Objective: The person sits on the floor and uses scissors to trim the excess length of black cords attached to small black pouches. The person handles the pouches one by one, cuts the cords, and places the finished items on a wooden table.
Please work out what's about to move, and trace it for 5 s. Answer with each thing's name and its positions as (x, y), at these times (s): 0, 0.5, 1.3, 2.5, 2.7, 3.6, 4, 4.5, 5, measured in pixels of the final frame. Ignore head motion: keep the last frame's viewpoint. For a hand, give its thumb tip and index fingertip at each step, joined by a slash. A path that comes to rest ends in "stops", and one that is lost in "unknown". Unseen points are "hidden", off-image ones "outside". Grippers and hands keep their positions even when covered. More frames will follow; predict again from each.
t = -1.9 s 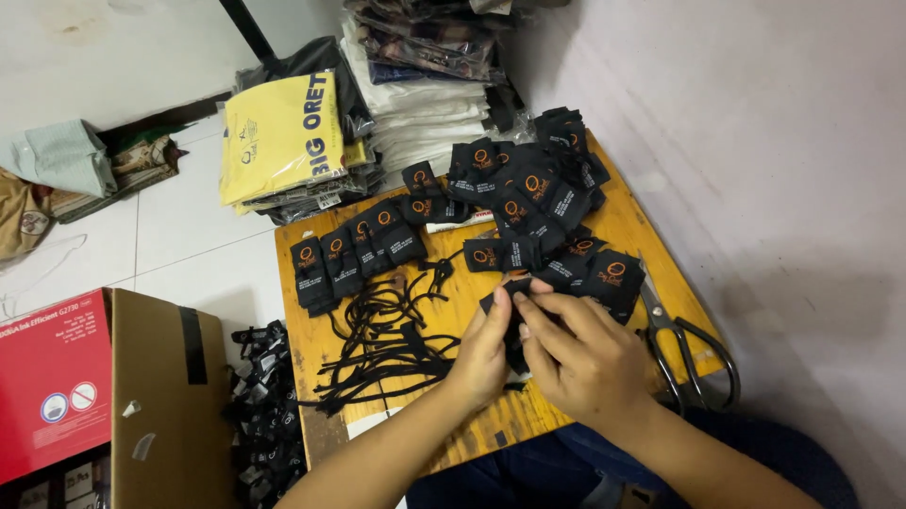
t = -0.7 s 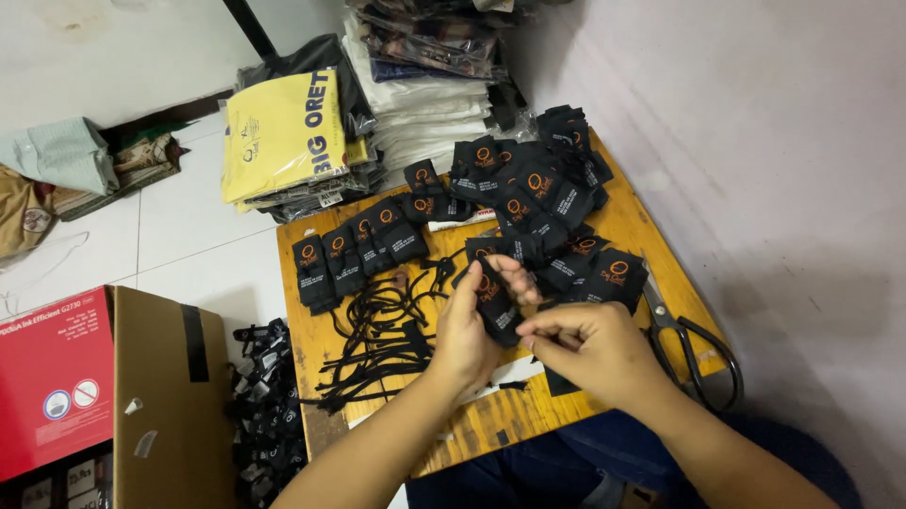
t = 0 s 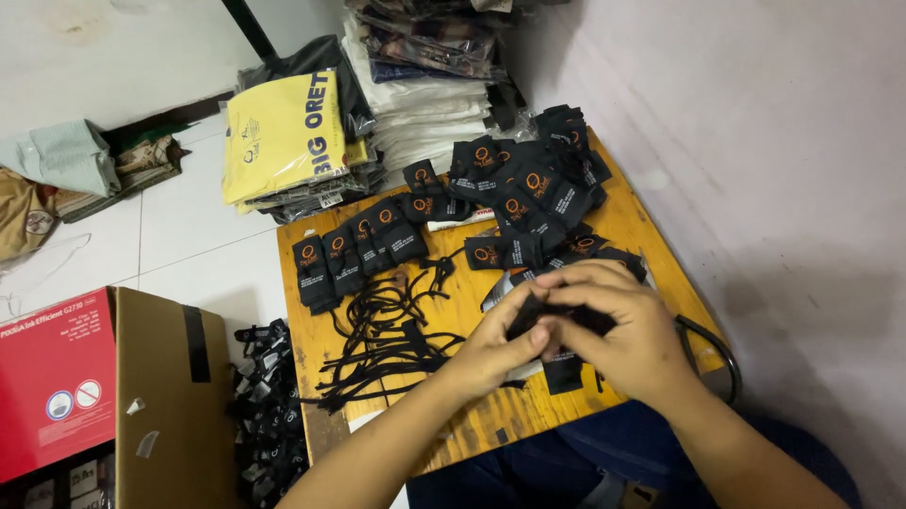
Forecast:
stack of black labels with orange logo: (555, 317) (536, 296) (625, 279) (643, 314) (622, 320) (508, 393) (505, 413) (488, 423) (448, 437)
left hand: (523, 323)/(558, 298) (519, 291)/(537, 286) (400, 273)/(409, 271) (379, 333)/(359, 318) (344, 372)/(352, 315) (515, 396)/(494, 349) (501, 401)/(464, 324) (497, 419)/(486, 408) (449, 438)/(433, 451)
right hand: (545, 324)/(543, 304) (544, 306)/(542, 283) (653, 276)/(659, 272) (669, 309)/(676, 300) (651, 316)/(645, 292) (518, 383)/(506, 362) (511, 398)/(499, 385) (507, 415)/(493, 400) (536, 425)/(531, 424)

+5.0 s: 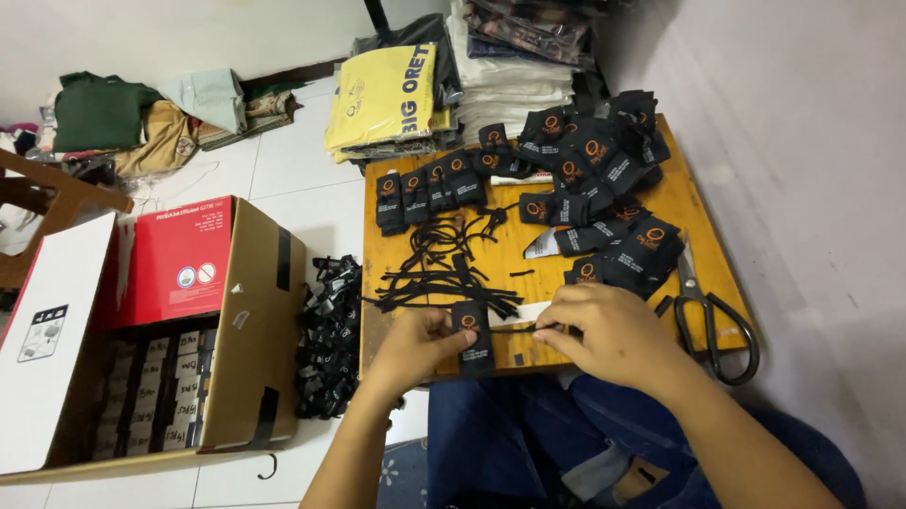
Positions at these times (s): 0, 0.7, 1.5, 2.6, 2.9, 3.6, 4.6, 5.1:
short black cord: (512, 328) (483, 330) (473, 332) (476, 326) (475, 324) (475, 324) (478, 326) (486, 322)
left hand: (473, 339)/(458, 346) (475, 339)/(460, 323) (474, 345)/(471, 333) (478, 335)/(477, 319) (478, 335)/(473, 313) (470, 328)/(474, 327) stops
right hand: (546, 331)/(543, 331) (494, 330)/(488, 332) (483, 332)/(478, 315) (485, 327)/(479, 324) (485, 323)/(480, 326) (485, 324)/(471, 318) (484, 327)/(478, 323) (499, 312)/(502, 313)

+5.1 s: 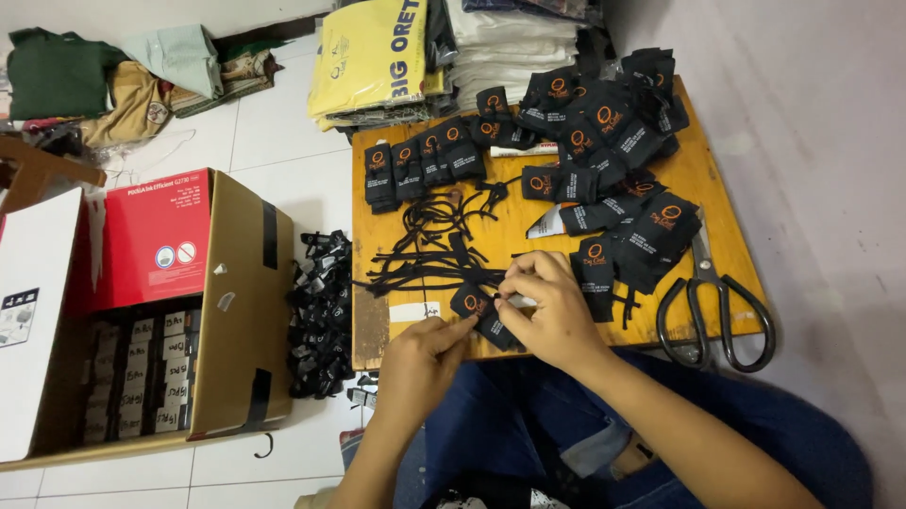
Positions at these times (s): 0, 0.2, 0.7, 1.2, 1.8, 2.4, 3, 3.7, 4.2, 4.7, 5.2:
stack of black labels with orange logo: (484, 315) (484, 313) (484, 311) (483, 313) (478, 317) (485, 330) (495, 339) (491, 329) (489, 322) (488, 326) (487, 329)
short black cord: (486, 311) (485, 312) (488, 308) (483, 311) (474, 319) (475, 326) (477, 316) (475, 311) (479, 315) stops
left hand: (467, 338)/(476, 319) (463, 341)/(475, 322) (453, 349)/(478, 306) (456, 353)/(475, 306) (447, 346)/(450, 330) (477, 326)/(486, 320) (483, 327)/(486, 324) (478, 318)/(481, 316) (478, 320)/(479, 316) (482, 318)/(483, 314) (466, 317)/(470, 316)
right hand: (500, 301)/(503, 302) (504, 298)/(503, 295) (507, 293)/(505, 293) (505, 302)/(506, 310) (502, 310)/(503, 319) (484, 335)/(479, 336) (486, 315)/(481, 307) (485, 309)/(474, 311) (489, 309)/(485, 306) (489, 319)/(488, 316) (496, 321)/(501, 328)

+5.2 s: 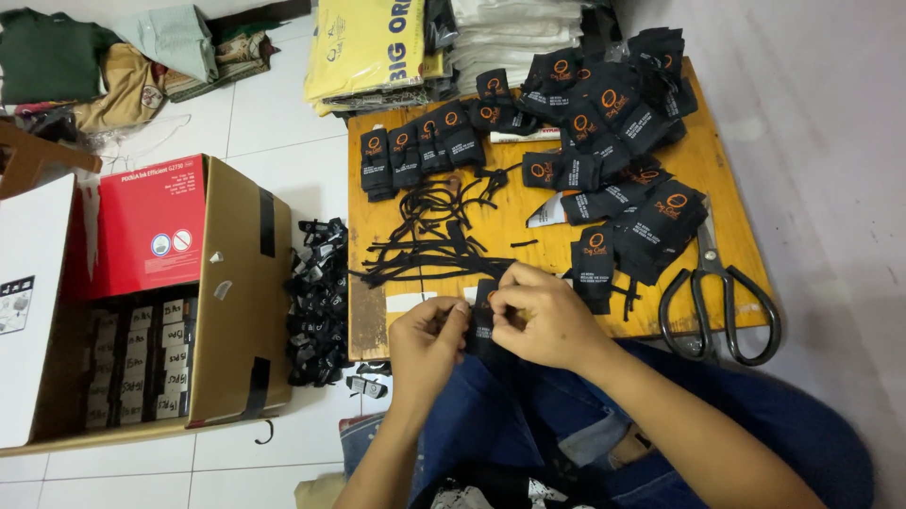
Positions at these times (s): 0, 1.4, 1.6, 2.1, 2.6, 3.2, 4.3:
black-handled scissors: (715, 288) (697, 312) (746, 353) (540, 403) (514, 399) (524, 397) (538, 391)
left hand: (465, 308)/(470, 308) (472, 331)/(475, 327) (472, 333)/(476, 327) (460, 322)/(469, 319) (459, 325)/(468, 331) (461, 325)/(469, 334) (487, 326)/(486, 319)
right hand: (496, 313)/(501, 320) (694, 371)/(734, 288) (776, 424)/(771, 342) (605, 475)/(529, 391) (563, 455)/(504, 394) (529, 419)/(512, 388) (566, 456)/(530, 388)

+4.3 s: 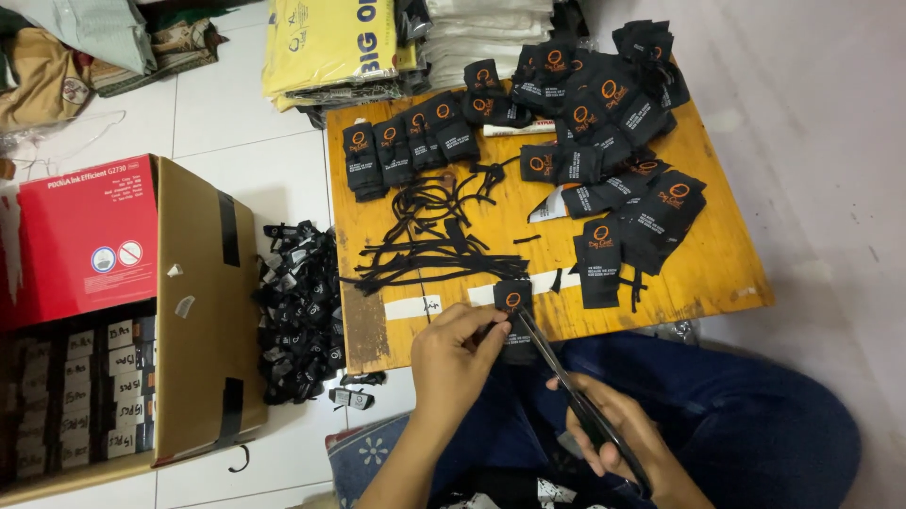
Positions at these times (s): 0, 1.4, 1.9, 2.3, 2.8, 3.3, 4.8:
stack of black labels with orange logo: (515, 320) (516, 320) (516, 321) (517, 321) (519, 321) hidden (596, 218)
black-handled scissors: (571, 389) (563, 388) (572, 382) (607, 390) (601, 375) (656, 374) (726, 284)
left hand: (505, 325)/(504, 318) (503, 324)/(505, 320) (503, 325)/(506, 321) (501, 322)/(505, 318) (502, 323)/(506, 322) (583, 302)/(580, 260) (585, 198)/(584, 186)
right hand: (608, 453)/(549, 385) (567, 405)/(545, 381) (578, 401)/(556, 377) (599, 435)/(587, 376) (593, 397)/(582, 367) (641, 401)/(636, 361) (619, 214)/(626, 158)

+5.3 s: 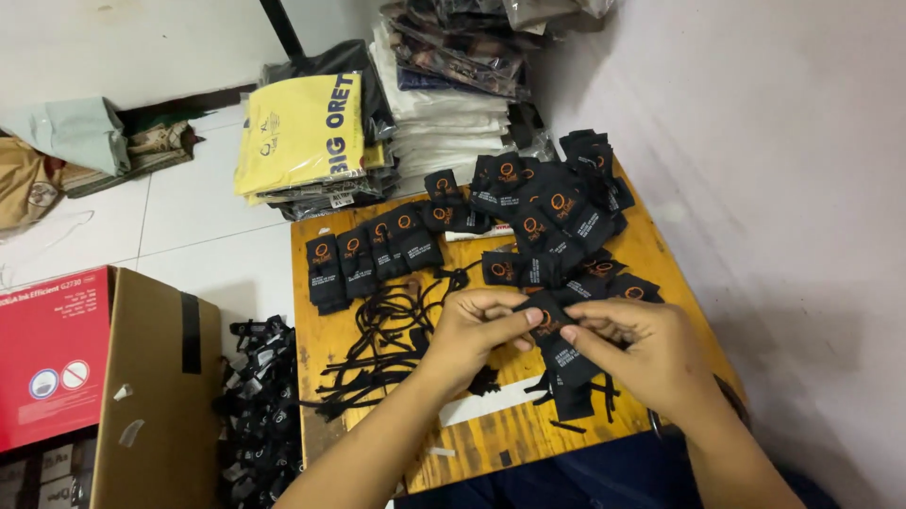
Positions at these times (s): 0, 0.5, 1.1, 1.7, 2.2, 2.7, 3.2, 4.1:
stack of black labels with orange logo: (556, 336) (560, 339) (557, 350) (552, 334) (566, 241) hidden hidden hidden
left hand: (537, 319)/(536, 303) (553, 346)/(549, 293) (553, 332)/(549, 321) (534, 301)/(531, 287) (472, 264)/(480, 271) (422, 258)/(428, 277) (447, 270)/(453, 288) (466, 271)/(480, 279)
right hand: (574, 331)/(565, 312) (576, 337)/(570, 317) (579, 346)/(569, 336) (568, 347)/(563, 321) (584, 223)/(594, 208) (431, 424)/(432, 375) (476, 351)/(470, 347) (509, 299)/(505, 264)

